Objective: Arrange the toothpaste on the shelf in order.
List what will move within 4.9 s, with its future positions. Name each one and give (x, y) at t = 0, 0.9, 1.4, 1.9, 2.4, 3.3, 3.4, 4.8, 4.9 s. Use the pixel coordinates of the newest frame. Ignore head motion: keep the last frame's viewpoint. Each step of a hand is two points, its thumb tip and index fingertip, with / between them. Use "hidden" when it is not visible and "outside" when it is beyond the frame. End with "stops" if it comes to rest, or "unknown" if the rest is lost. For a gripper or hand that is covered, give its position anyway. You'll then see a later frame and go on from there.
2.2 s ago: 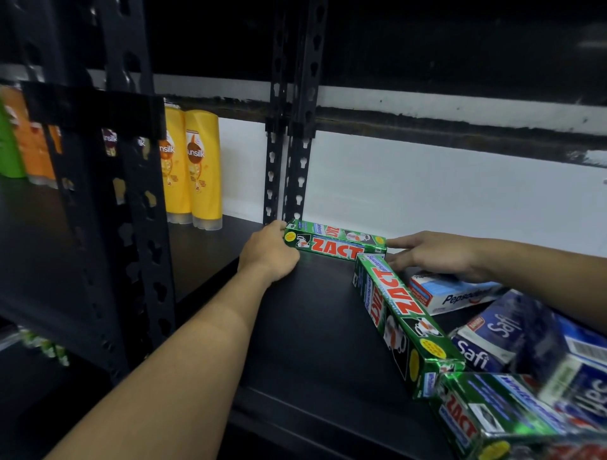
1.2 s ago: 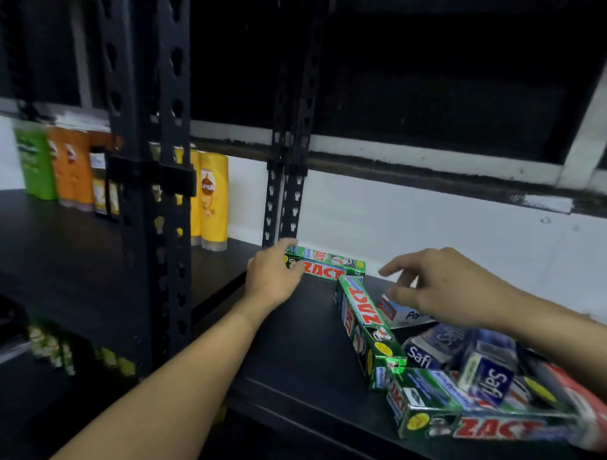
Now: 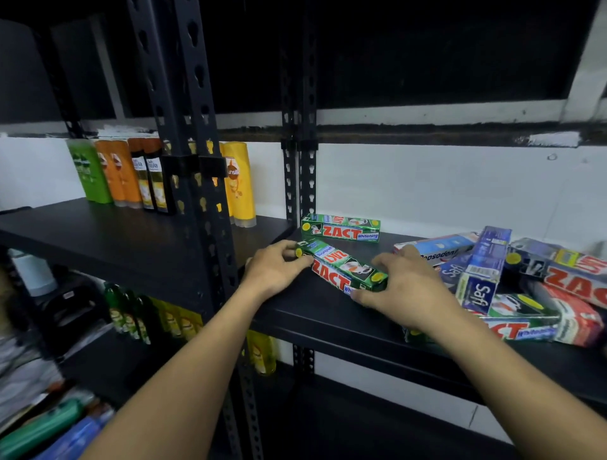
green Zact Whitening toothpaste box: (340, 267) (338, 243) stops
left hand: (315, 252)/(301, 245) (303, 231)/(294, 233) (298, 234)/(293, 226) (297, 237)/(295, 225) (294, 237)/(294, 224) (299, 236)/(294, 224) (298, 237)/(294, 224) (308, 232)/(307, 221) (309, 232)/(307, 222)
right hand: (351, 291)/(373, 262) (365, 246)/(386, 242) (393, 244)/(386, 245) (390, 246)/(382, 243) (383, 242)/(380, 241) (375, 243)/(378, 242) (376, 243)/(379, 242) (344, 253)/(362, 214) (353, 254)/(374, 215)

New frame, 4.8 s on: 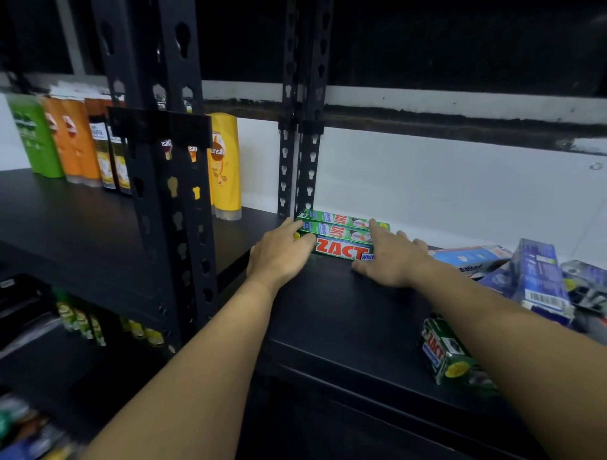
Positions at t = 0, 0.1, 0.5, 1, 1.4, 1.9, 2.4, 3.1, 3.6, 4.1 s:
green Zact Whitening toothpaste box: (455, 357) (455, 357) (455, 357) (455, 357) (455, 357) (476, 348) (413, 334) (323, 283) (329, 260) (330, 261)
left hand: (309, 233)/(307, 219) (310, 234)/(307, 219) (309, 235)/(301, 221) (307, 235)/(298, 218) (323, 239)/(312, 211) (528, 386)/(477, 321) (420, 372)/(389, 303) (294, 280)/(263, 255) (295, 243)/(274, 232) (294, 241)/(279, 237)
right hand: (350, 261)/(373, 215) (359, 263)/(386, 217) (392, 255)/(395, 257) (390, 254)/(394, 256) (429, 232)/(423, 209) (531, 325)/(512, 287) (601, 341)/(576, 316) (398, 310)/(398, 311) (385, 290)/(378, 274) (384, 288)/(374, 273)

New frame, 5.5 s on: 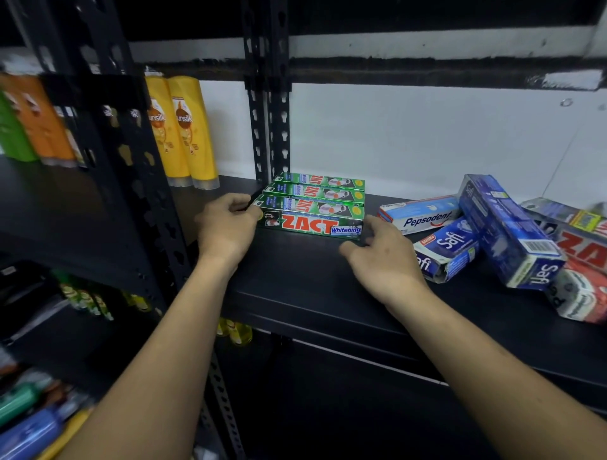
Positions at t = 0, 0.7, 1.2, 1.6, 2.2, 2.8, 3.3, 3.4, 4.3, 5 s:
green Zact Whitening toothpaste box: outside outside outside outside outside outside (488, 247) (418, 237) (309, 254) (303, 238)
left hand: (255, 204)/(250, 196) (258, 207)/(252, 198) (273, 210)/(264, 198) (490, 242)/(469, 207) outside outside (528, 312)/(494, 216) (422, 289)/(395, 208) (270, 253)/(232, 235) (273, 221)/(245, 209)
right hand: (343, 239)/(346, 223) (344, 242)/(342, 223) (392, 254)/(387, 224) (600, 278)/(579, 248) outside outside outside (556, 275)/(546, 233) (378, 255)/(385, 257) (355, 244)/(370, 239)

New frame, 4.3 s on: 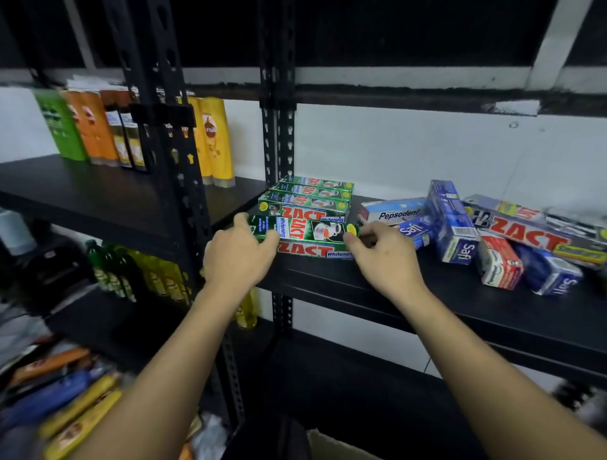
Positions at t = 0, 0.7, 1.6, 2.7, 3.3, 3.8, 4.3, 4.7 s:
green Zact Whitening toothpaste box: (303, 237) (300, 228) (298, 226) (297, 224) (293, 222) stops
large blue Safi toothpaste box: (451, 221) (451, 221) (451, 221) (451, 221) (451, 221) (452, 212) (524, 208) outside
small blue Safi toothpaste box: (416, 231) (416, 231) (416, 231) (416, 231) (416, 231) (416, 230) (426, 227) (435, 187)
left hand: (270, 228)/(244, 216) (275, 208)/(254, 200) (266, 206)/(250, 200) (262, 208)/(249, 201) (270, 208)/(254, 197) (420, 242)/(409, 217) (423, 239)/(414, 218) (426, 184)/(419, 175)
right hand: (347, 232)/(355, 236) (334, 227)/(347, 225) (344, 226)/(340, 218) (342, 225)/(342, 214) (387, 232)/(385, 214) (446, 235)/(470, 208) (577, 211)/(576, 190) outside

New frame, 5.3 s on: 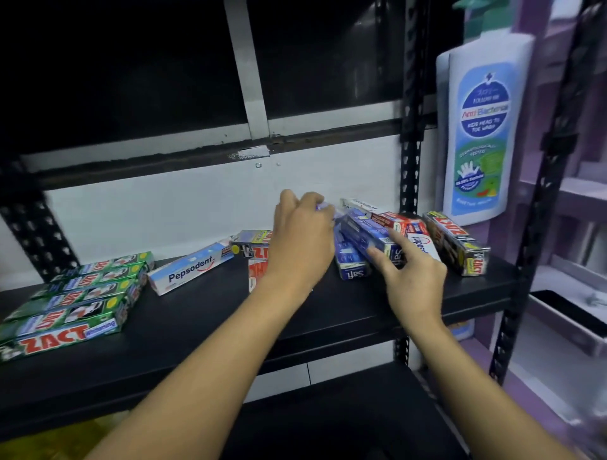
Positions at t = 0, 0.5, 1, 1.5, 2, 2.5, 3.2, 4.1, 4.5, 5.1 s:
large blue Safi toothpaste box: (368, 234) (370, 240) (377, 219) stops
small blue Safi toothpaste box: (327, 211) (334, 224) (349, 230) stops
black Zact Smokers toothpaste box: (254, 244) (254, 244) (283, 248) (270, 249) (319, 236) (318, 268) (300, 282) (325, 286) stops
red and white Pepsodent toothpaste box: (257, 273) (257, 273) (257, 273) (262, 283) (258, 273) (253, 273) (237, 278) (194, 305) (189, 306) (203, 308)
left hand: (322, 221)/(325, 215) (365, 284)/(373, 219) (268, 255)/(261, 230) (262, 284)/(254, 263) (263, 286)/(261, 263) (268, 292)/(257, 267) (235, 307)/(228, 280) (163, 322)/(159, 310) (143, 307)/(145, 304) (139, 306)/(147, 302)
right hand: (371, 248)/(390, 229) (375, 252)/(381, 225) (308, 272)/(307, 255) (268, 258)/(275, 238) (333, 259)/(334, 245) (310, 284)/(318, 275) (282, 309)/(279, 285) (255, 308)/(246, 285) (216, 309)/(206, 275) (211, 309)/(201, 282)

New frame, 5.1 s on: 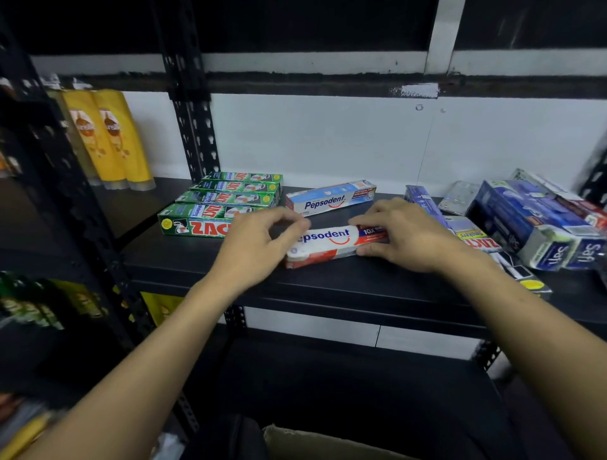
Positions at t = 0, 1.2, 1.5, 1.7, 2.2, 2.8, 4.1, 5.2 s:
red and white Pepsodent toothpaste box: (337, 243) (346, 230) (346, 230) (346, 230) (346, 230) (346, 230) (336, 227) (329, 201)
blue and white Pepsodent toothpaste box: (331, 198) (333, 199) (335, 196) (335, 196) (335, 195) (326, 188) (321, 181) (321, 181)
left hand: (306, 221)/(307, 219) (260, 210)/(256, 196) stops
right hand: (356, 246)/(347, 216) (337, 193)/(338, 191) (338, 178)/(349, 190) (327, 187)/(338, 188) (333, 191)/(338, 187) (337, 191)/(334, 175) (348, 230)/(340, 213) (352, 208)/(363, 197)

